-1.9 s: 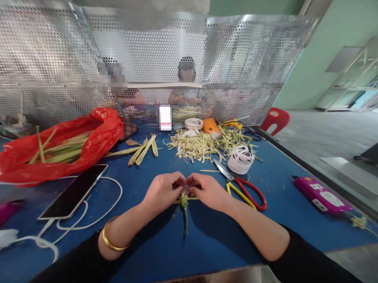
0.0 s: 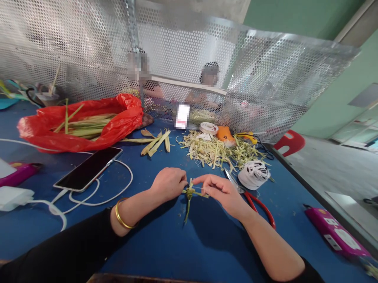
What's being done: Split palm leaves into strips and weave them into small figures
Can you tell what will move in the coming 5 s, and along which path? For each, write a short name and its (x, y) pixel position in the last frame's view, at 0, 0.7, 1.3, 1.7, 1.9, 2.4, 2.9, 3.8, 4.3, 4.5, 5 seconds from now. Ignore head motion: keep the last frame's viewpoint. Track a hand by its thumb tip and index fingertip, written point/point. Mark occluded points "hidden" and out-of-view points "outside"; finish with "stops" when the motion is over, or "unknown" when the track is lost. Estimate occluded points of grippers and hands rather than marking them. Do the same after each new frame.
woven palm leaf figure: (190, 193) (193, 196) (193, 199) (192, 197) (190, 196) (194, 198) stops
left hand: (183, 182)/(183, 186) (200, 180)/(193, 185) (199, 183)/(192, 189) (198, 178)/(190, 184) (198, 180)/(193, 186) (199, 190)/(198, 188) (204, 193)/(199, 195) (200, 186)/(197, 187) (193, 190)/(197, 191) (192, 188)/(197, 191) (192, 186)/(197, 188)
right hand: (204, 188)/(207, 196) (200, 187)/(204, 194) (201, 189)/(205, 195) (201, 185)/(204, 192) (201, 185)/(205, 192) (200, 185)/(203, 192) (198, 188)/(198, 184) (201, 190)/(204, 195) (201, 189)/(194, 186) (201, 190)/(195, 187) (200, 194)/(193, 186)

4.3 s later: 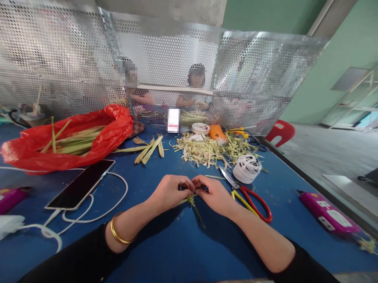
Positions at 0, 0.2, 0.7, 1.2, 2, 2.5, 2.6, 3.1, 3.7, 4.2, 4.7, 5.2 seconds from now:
left hand: (190, 192)/(193, 193) (188, 191)/(194, 193) (188, 188)/(193, 190) (186, 183)/(190, 187) (188, 185)/(189, 188) stops
right hand: (198, 191)/(190, 188) (197, 191)/(191, 189) (197, 196)/(190, 189) (193, 192)/(188, 188) (196, 186)/(196, 188) (198, 186)/(196, 190) (200, 184)/(198, 188) (193, 188)/(193, 192) (197, 186)/(193, 184) (196, 186)/(191, 186) (194, 186)/(194, 188) (195, 186)/(191, 184)

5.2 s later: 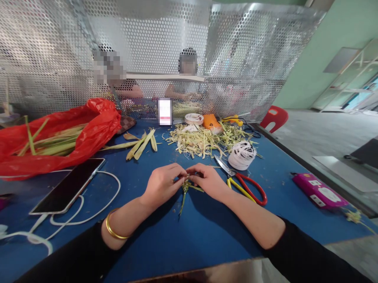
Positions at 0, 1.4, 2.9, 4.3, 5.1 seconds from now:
right hand: (190, 178)/(186, 177) (197, 170)/(193, 173) (197, 169)/(197, 174) (192, 172)/(195, 177) (192, 170)/(191, 168)

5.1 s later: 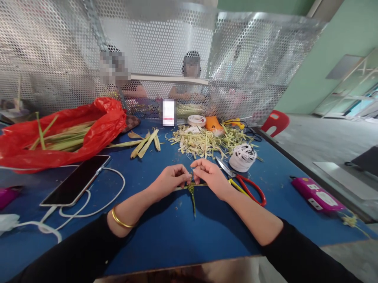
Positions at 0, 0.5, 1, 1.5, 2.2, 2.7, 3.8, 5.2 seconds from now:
scissors with red and yellow handles: (239, 181) (239, 181) (236, 183) (240, 186) (226, 225) (212, 220) (219, 224) (244, 195)
left hand: (193, 176)/(188, 180) (195, 182)/(193, 182) (192, 174)/(188, 178) (189, 169)/(185, 173) (189, 169)/(184, 174) (190, 170)/(185, 173) (184, 164)/(182, 169) (186, 185)/(185, 182)
right hand: (194, 170)/(193, 168) (194, 171)/(192, 168) (241, 190)/(245, 186) (250, 196)/(244, 176) (247, 210)/(214, 213) (223, 199)/(201, 211) (217, 208)/(202, 206) (191, 167)/(190, 163)

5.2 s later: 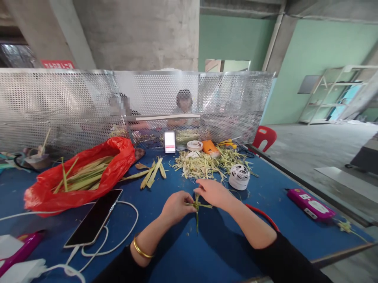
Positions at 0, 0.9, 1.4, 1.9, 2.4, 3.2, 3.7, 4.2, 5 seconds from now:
woven palm leaf figure: (196, 205) (192, 196) (182, 188) stops
scissors with red and yellow handles: (251, 211) (251, 211) (251, 211) (246, 213) (234, 196) (208, 200) (205, 199) (205, 201) (208, 196)
left hand: (195, 209)/(194, 206) (195, 190)/(196, 196) (183, 182)/(183, 187) (182, 182)/(184, 186) (180, 180)/(180, 182) (179, 180)/(180, 183) (183, 183)/(184, 185) (184, 182)/(184, 185) (181, 180)/(182, 182)
right hand: (197, 191)/(196, 187) (195, 191)/(195, 193) (241, 199)/(241, 193) (262, 226)/(248, 206) (232, 200)/(227, 185) (205, 208)/(200, 195) (199, 206)/(199, 204) (198, 207)/(198, 205) (201, 200)/(200, 190)

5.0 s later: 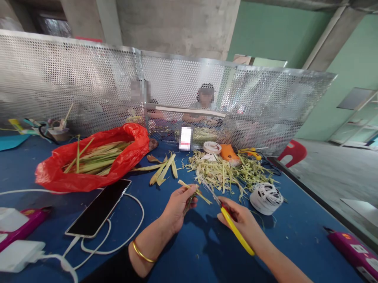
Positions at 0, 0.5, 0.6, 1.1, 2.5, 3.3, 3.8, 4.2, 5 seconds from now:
woven palm leaf figure: (193, 193) (192, 185) (196, 189) (217, 217) (187, 183) stops
scissors with red and yellow handles: (227, 214) (232, 212) (231, 210) (235, 209) (224, 216) (225, 219) (225, 220) (225, 219) (230, 212)
left hand: (196, 186)/(196, 187) (197, 187)/(192, 181) (204, 194)/(198, 181) (210, 216)/(225, 206) (191, 184)/(190, 186) stops
right hand: (217, 215)/(215, 201) (223, 208)/(216, 198) (223, 205)/(218, 196) (222, 206)/(219, 195) (217, 225)/(213, 202) (219, 226)/(212, 206) (220, 225)/(212, 204) (219, 226)/(214, 204) (223, 214)/(220, 197)

